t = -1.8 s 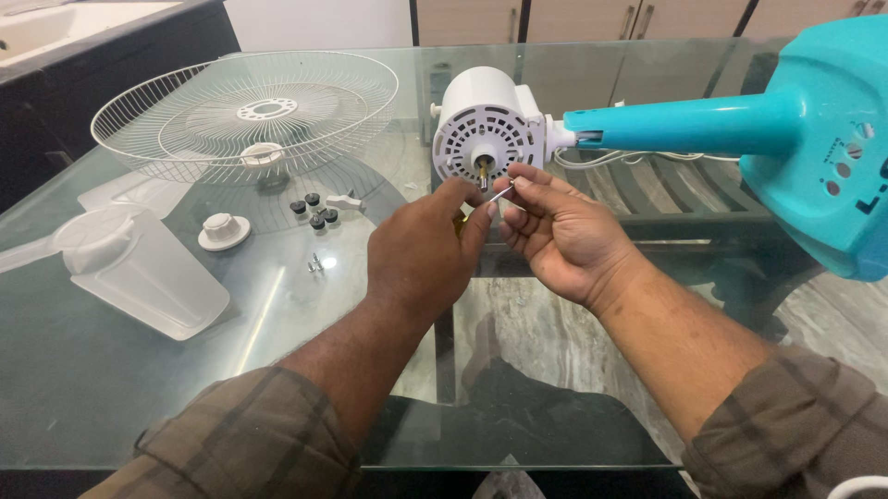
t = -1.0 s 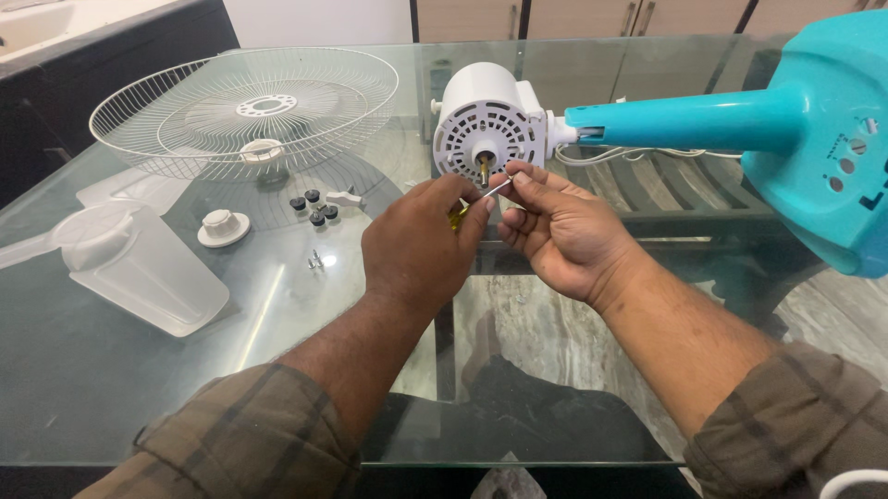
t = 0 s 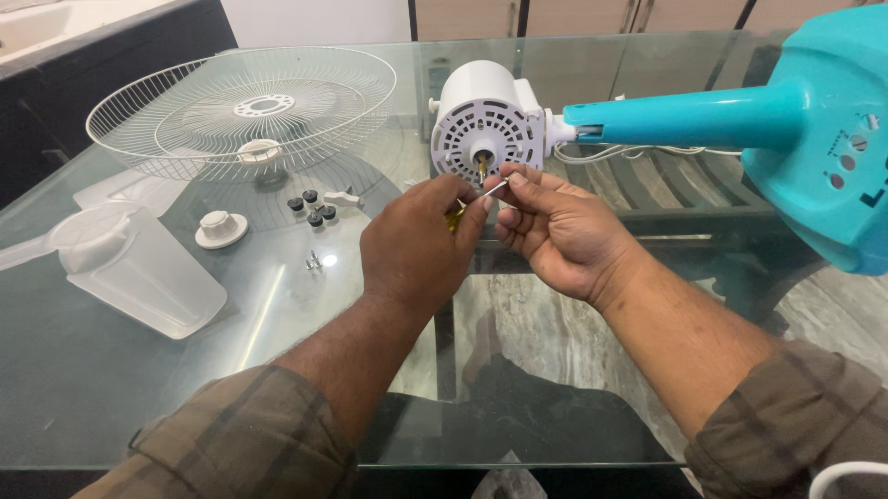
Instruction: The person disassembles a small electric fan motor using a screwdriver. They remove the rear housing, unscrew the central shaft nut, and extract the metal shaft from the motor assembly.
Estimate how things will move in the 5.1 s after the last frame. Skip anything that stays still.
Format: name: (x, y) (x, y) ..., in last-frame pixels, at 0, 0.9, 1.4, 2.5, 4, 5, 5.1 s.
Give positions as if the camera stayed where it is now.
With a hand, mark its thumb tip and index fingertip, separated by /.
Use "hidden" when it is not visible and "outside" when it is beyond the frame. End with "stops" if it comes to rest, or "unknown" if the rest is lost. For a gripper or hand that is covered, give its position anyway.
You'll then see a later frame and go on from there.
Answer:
yellow-handled screwdriver: (462, 207) (461, 207) (461, 207) (379, 189) (376, 198) (359, 220) (359, 220)
left hand: (486, 204)/(468, 206) (488, 203)/(469, 207) (489, 203)/(470, 207) (381, 204)/(379, 166) (412, 218)/(357, 219) (315, 198)/(314, 197) (309, 210)/(313, 197)

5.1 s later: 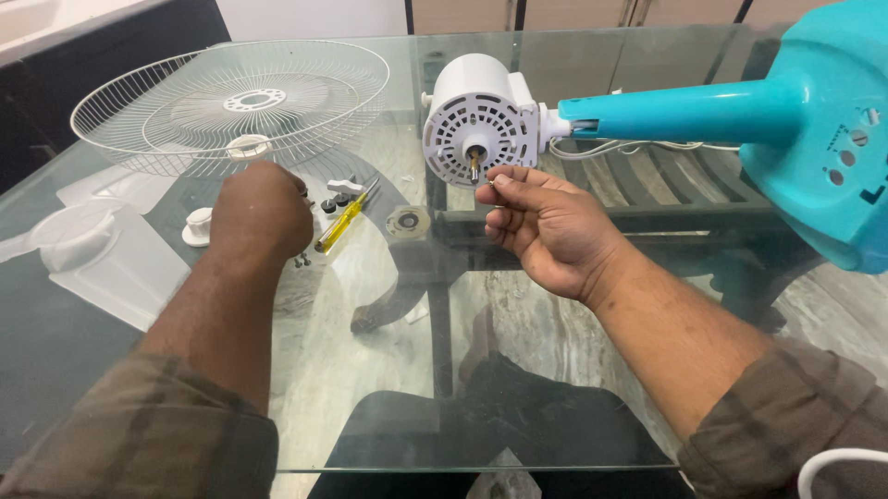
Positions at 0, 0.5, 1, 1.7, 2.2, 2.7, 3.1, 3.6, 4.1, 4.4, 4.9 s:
small silver screw: (491, 182) (498, 175) (507, 177) (492, 197) (499, 194) (489, 207) (491, 206) (491, 212) (477, 222) (468, 228) (453, 239)
left hand: (298, 206)/(302, 193) (308, 209)/(300, 207) (343, 160)/(341, 159) (464, 168)/(465, 165) (461, 231)/(456, 221) (454, 207)/(449, 203) (487, 218)/(471, 202) (483, 221)/(481, 209) (477, 217)/(471, 210) (477, 216)/(475, 206) (375, 168)/(365, 170)
right hand: (504, 178)/(493, 175) (511, 170)/(500, 172) (520, 167)/(500, 172) (515, 183)/(492, 183) (512, 183)/(492, 178) (505, 191)/(485, 189) (496, 206)/(478, 194) (500, 211)/(480, 186) (493, 207)/(485, 185) (496, 201)/(495, 183) (483, 206)/(487, 198)

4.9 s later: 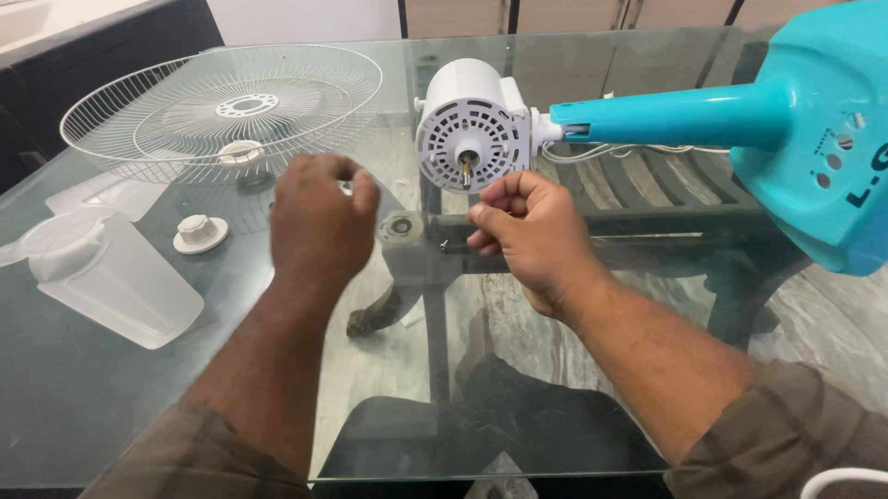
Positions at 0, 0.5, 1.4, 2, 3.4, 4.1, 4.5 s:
left hand: (365, 176)/(355, 177) (311, 227)/(295, 240) (312, 232)/(292, 246) (343, 177)/(324, 175) (448, 250)/(432, 228) (484, 211)/(410, 164) (483, 181)/(413, 161)
right hand: (473, 212)/(477, 204) (445, 270)/(436, 248) (455, 259)/(443, 254) (456, 253)/(468, 249) (551, 175)/(553, 180) (525, 202)/(529, 194) (520, 207)/(537, 178)

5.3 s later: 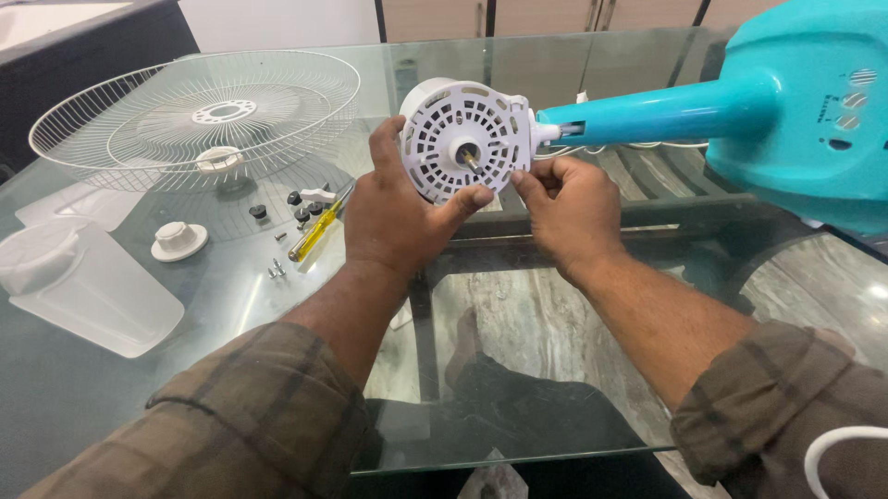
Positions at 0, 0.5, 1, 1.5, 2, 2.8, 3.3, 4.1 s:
left hand: (488, 184)/(399, 122) (489, 179)/(400, 120) (481, 183)/(401, 123) (487, 173)/(400, 124) (464, 151)/(413, 146) (493, 178)/(426, 147) (496, 185)/(415, 133) (496, 188)/(417, 136)
right hand: (512, 177)/(517, 179) (512, 175)/(518, 179) (513, 178)/(520, 184) (508, 186)/(517, 182) (514, 186)/(513, 179) (514, 155)/(515, 151) (502, 152)/(496, 163) (500, 149)/(496, 165)

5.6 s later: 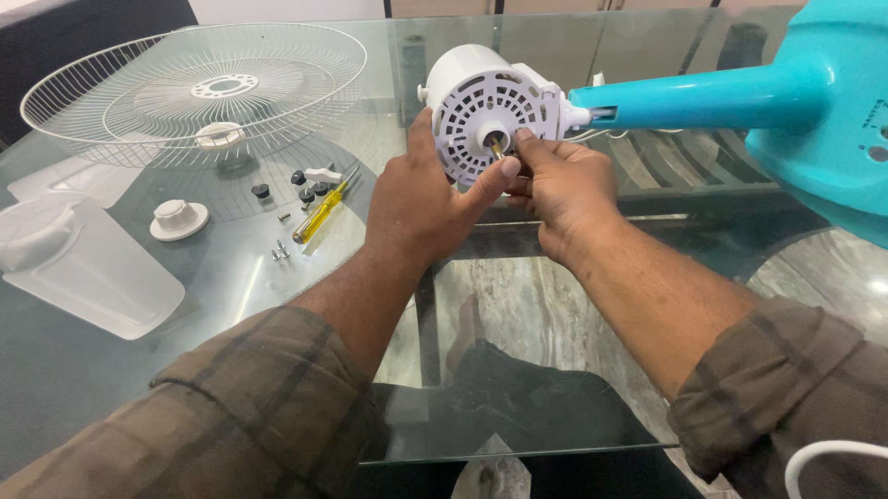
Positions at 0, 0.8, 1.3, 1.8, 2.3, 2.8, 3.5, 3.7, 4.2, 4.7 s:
yellow-handled screwdriver: (325, 207) (325, 207) (325, 207) (325, 207) (325, 207) (355, 197) (397, 184) (424, 142) (454, 161) (578, 157)
left hand: (514, 169)/(429, 113) (511, 175)/(426, 119) (505, 177)/(417, 120) (502, 183)/(416, 121) (469, 198)/(403, 136) (418, 208)/(391, 188) (387, 199)/(392, 165) (420, 162)/(407, 109) (454, 161)/(400, 109) (509, 198)/(402, 133)
right hand: (522, 132)/(513, 150) (522, 138)/(512, 156) (523, 146)/(514, 159) (538, 135)/(517, 156) (539, 116)/(509, 167) (533, 120)/(512, 170) (558, 127)/(542, 165) (496, 153)/(509, 182) (463, 188)/(485, 188) (572, 147)/(579, 144)

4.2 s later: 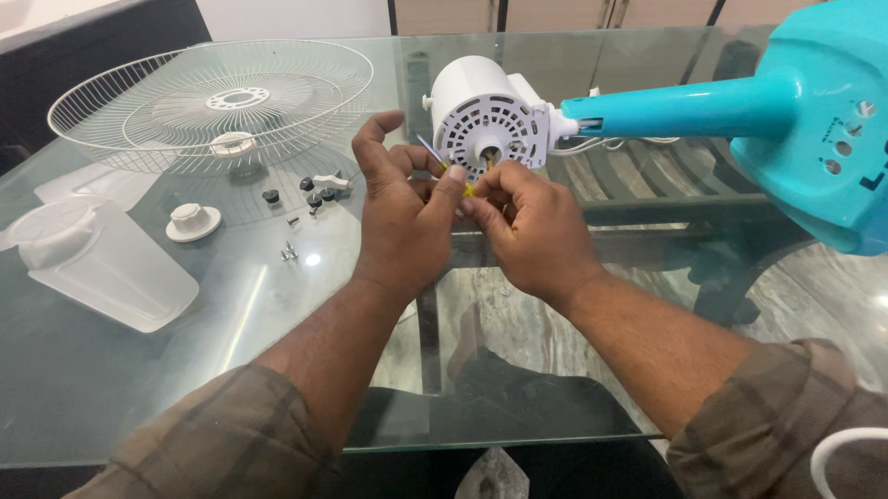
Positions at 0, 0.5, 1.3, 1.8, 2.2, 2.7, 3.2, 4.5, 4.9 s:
yellow-handled screwdriver: (452, 175) (574, 170) (534, 188) (534, 187) (538, 198) (518, 191) (510, 188) (518, 175) (521, 173)
left hand: (453, 173)/(401, 123) (507, 209)/(404, 144) (504, 185)/(430, 134) (507, 197)/(434, 133) (501, 176)/(424, 133) (499, 154)/(436, 149) (499, 154)/(434, 152) (493, 159)/(430, 153) (492, 156)/(431, 150)
right hand: (462, 199)/(484, 200) (570, 160)/(577, 156) (523, 172)/(527, 160) (525, 178)/(530, 161) (532, 173)/(533, 163) (513, 184)/(512, 179) (508, 173)/(499, 187) (518, 151)/(510, 169) (529, 153)/(504, 173)

